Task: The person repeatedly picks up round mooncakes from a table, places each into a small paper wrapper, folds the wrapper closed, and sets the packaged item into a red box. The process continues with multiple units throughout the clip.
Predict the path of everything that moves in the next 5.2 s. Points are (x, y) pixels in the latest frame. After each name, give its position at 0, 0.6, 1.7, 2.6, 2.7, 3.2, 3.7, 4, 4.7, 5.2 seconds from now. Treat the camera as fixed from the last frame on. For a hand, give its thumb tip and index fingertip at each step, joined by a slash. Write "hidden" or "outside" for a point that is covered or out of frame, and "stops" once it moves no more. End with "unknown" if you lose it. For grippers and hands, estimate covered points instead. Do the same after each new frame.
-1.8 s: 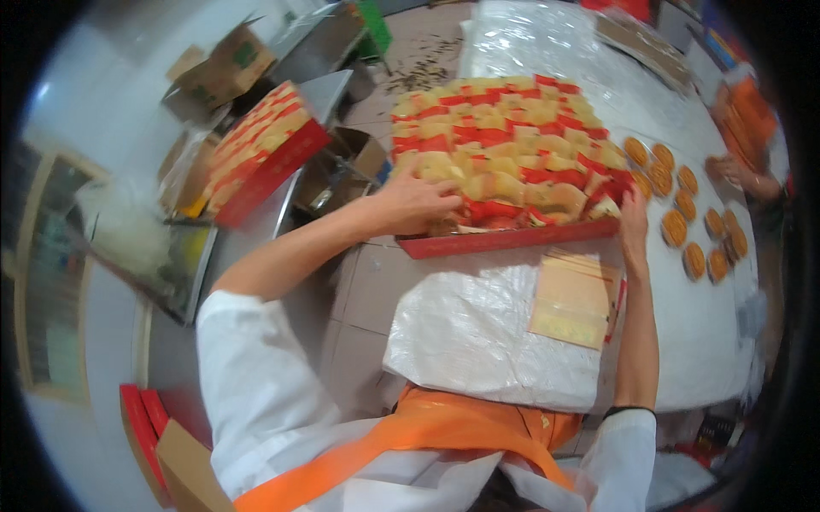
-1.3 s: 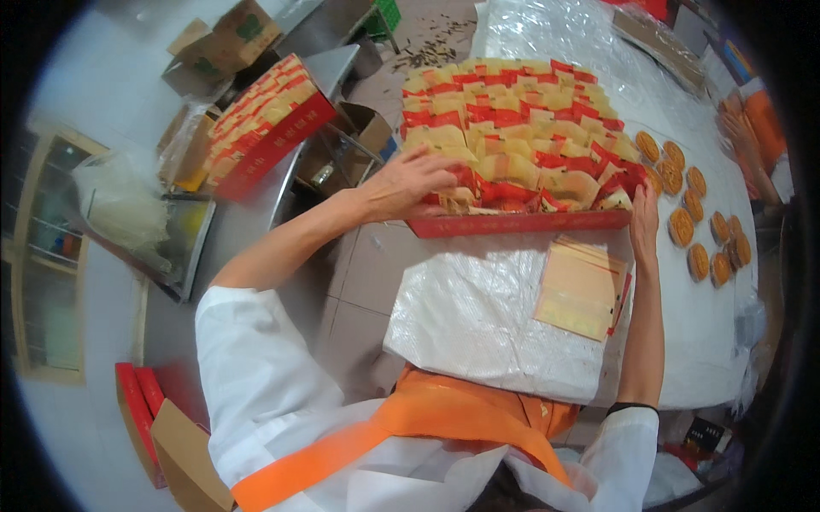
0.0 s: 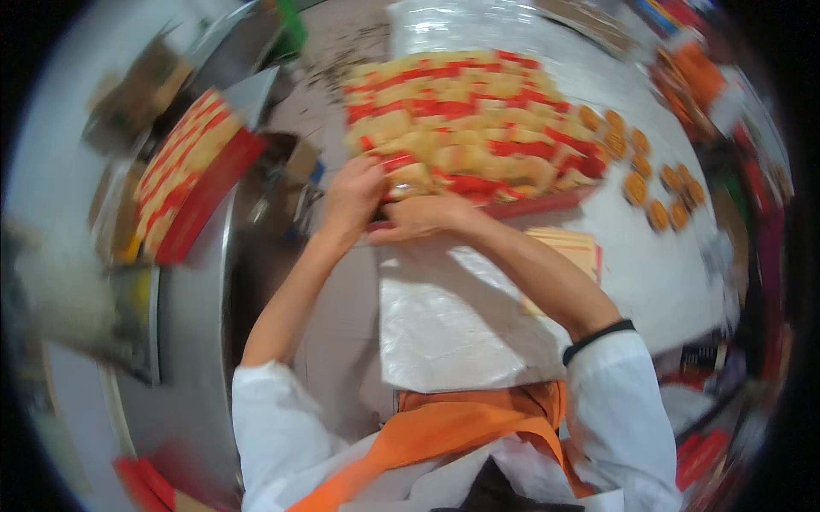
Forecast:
round mooncake in clear tray: (634, 189) (634, 189) (598, 280) (614, 307) (613, 305) (589, 286) (582, 294) (587, 301) hidden hidden
red and tan paper wrapper: (566, 271) (566, 271) (566, 271) (553, 277) (554, 276) (549, 279) (553, 278) (566, 286) (585, 304) (539, 307)
left hand: (381, 182)/(377, 180) (375, 194)/(373, 181) (612, 277)/(606, 257) (557, 288)/(563, 277) (556, 284)/(560, 277) (556, 284)/(558, 279) (560, 286)/(563, 280) (571, 292)/(576, 284) (573, 269)/(575, 272) (482, 255)/(483, 239)
right hand: (370, 242)/(389, 224) (458, 258)/(450, 248) (637, 292)/(629, 291) (638, 305)/(634, 301) (638, 303)/(633, 298) (615, 275)/(609, 280) (605, 283)/(602, 285) (602, 282)/(602, 274) (597, 329)/(599, 323) (573, 301)/(578, 287)

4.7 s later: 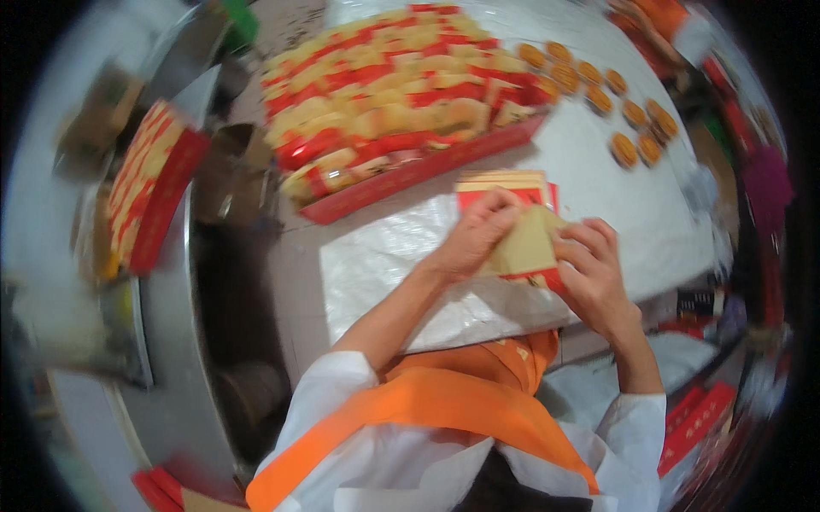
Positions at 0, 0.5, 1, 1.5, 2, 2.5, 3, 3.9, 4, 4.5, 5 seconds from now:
red box of wrapped mooncakes: (404, 113) (404, 113) (404, 113) (404, 113) (404, 113) (404, 113) (404, 113) (387, 100) (386, 97) (368, 134) (343, 136)
red and tan paper wrapper: (525, 246) (465, 251) (342, 159) (300, 168) (306, 159) (328, 170) (327, 170) hidden hidden hidden hidden
left hand: (514, 209)/(520, 213) (400, 205)/(396, 188) (328, 182)/(324, 173) (318, 164)/(319, 155) (315, 161)/(316, 152) (320, 171)/(310, 165) (321, 178)/(307, 148) (305, 163)/(312, 163) (307, 166)/(313, 167) (277, 226)/(297, 219) (293, 238)/(295, 222)
right hand: (554, 274)/(553, 268) (515, 244)/(518, 228) (393, 143)/(392, 125) (333, 150)/(327, 140) (337, 167)/(298, 137) (331, 202)/(322, 189) (361, 217)/(339, 179) (562, 105)/(546, 102) (563, 108)/(546, 104) (534, 124)/(519, 123) (515, 94)/(491, 103)

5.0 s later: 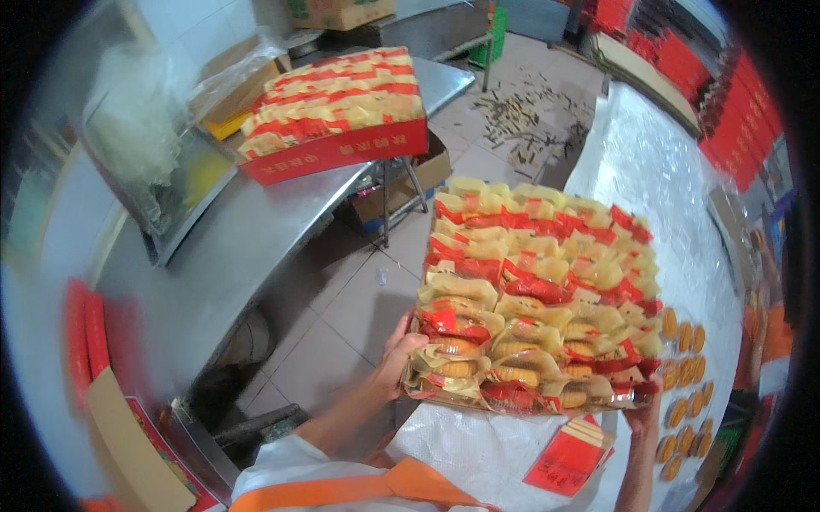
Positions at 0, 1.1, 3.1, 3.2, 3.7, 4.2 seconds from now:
red box of wrapped mooncakes: (536, 297) (311, 90) hidden hidden hidden hidden
left hand: (422, 335)/(428, 310) (302, 118)/(286, 134) (551, 467)/(584, 446) (540, 458)/(571, 439) (521, 435)/(539, 426) (493, 426)/(502, 413)
right hand: (652, 372)/(631, 356) (492, 142)/(474, 124) outside outside (684, 506)/(684, 504) (681, 506)/(678, 509)

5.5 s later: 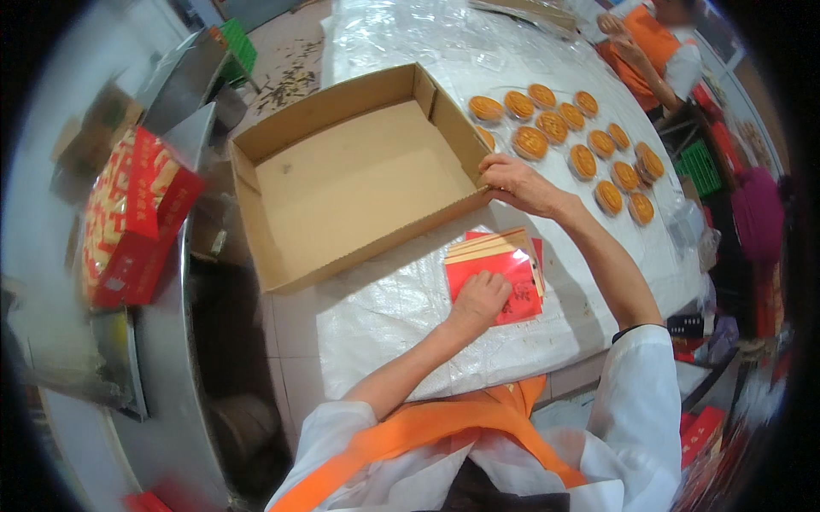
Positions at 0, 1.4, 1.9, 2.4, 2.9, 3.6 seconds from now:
empty brown cardboard box: (359, 177) (386, 180) stops
round mooncake in clear tray: (641, 207) (631, 227) (599, 305) (606, 302) (603, 284) (554, 286)
left hand: (500, 299)/(502, 291) (496, 293)/(502, 285) (502, 286)/(504, 284) (505, 289)/(505, 286) (509, 294)/(512, 288) (519, 296)/(524, 286)
right hand: (491, 196)/(486, 186) (620, 241)/(625, 228) (580, 328)/(593, 308) (596, 313)/(603, 289) (610, 286)/(614, 270) (550, 282)/(552, 264)

